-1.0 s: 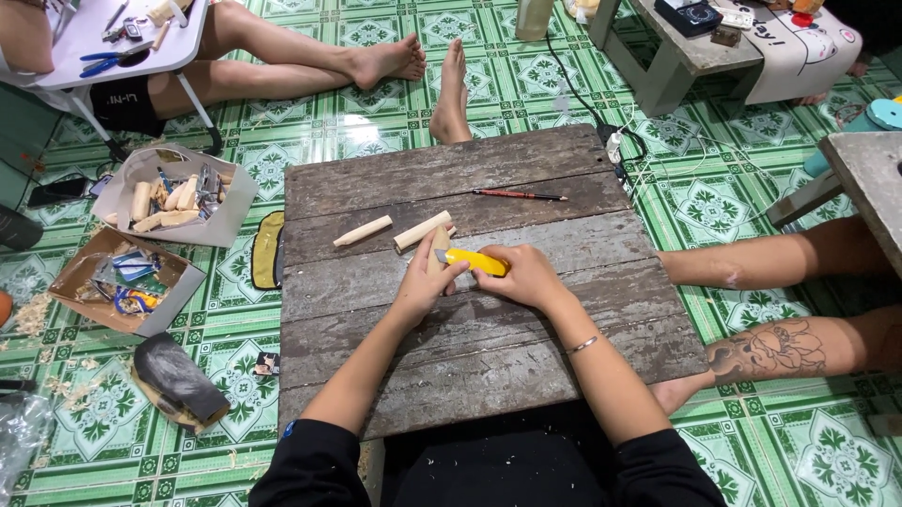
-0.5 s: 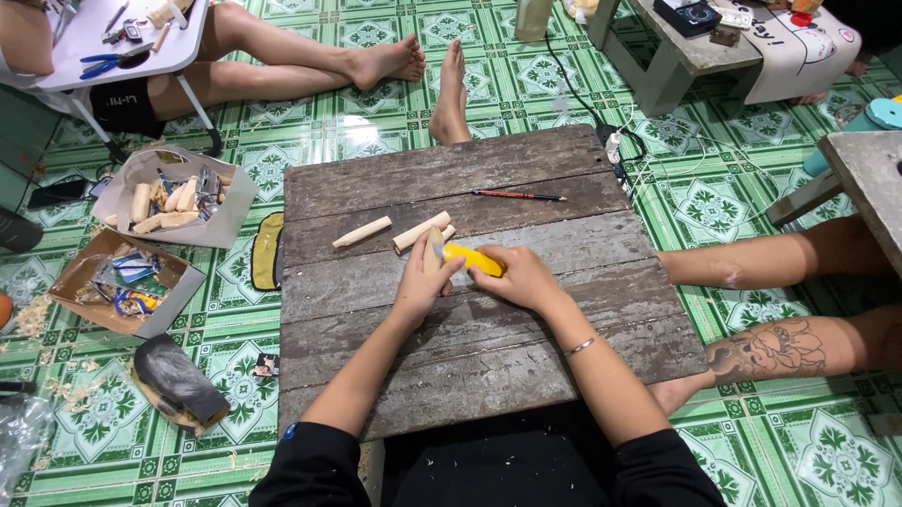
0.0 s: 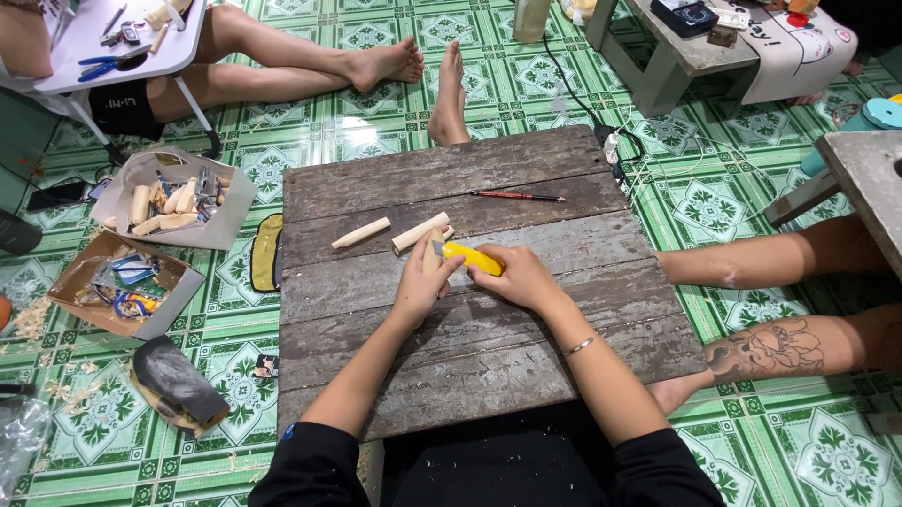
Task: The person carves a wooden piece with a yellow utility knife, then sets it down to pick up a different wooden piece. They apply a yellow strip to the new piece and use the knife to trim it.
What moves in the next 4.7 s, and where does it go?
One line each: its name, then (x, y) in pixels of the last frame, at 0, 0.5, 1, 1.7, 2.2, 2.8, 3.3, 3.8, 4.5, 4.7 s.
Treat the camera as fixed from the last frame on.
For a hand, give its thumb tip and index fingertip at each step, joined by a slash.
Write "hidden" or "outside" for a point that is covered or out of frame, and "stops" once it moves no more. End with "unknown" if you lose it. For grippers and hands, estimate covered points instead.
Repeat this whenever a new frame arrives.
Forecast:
left hand: (464, 255)/(444, 222) (466, 262)/(444, 220) (471, 269)/(448, 219) (471, 268)/(442, 216) (474, 270)/(445, 215) (470, 260)/(449, 223) (471, 264)/(444, 218) (463, 253)/(444, 221) (456, 268)/(438, 226) (467, 278)/(437, 228)
right hand: (472, 274)/(472, 258) (474, 270)/(474, 256) (475, 278)/(477, 262) (473, 276)/(477, 259) (478, 276)/(480, 258) (475, 269)/(476, 255) (475, 274)/(478, 258) (469, 265)/(475, 249) (475, 252)/(494, 271) (478, 249)/(496, 271)

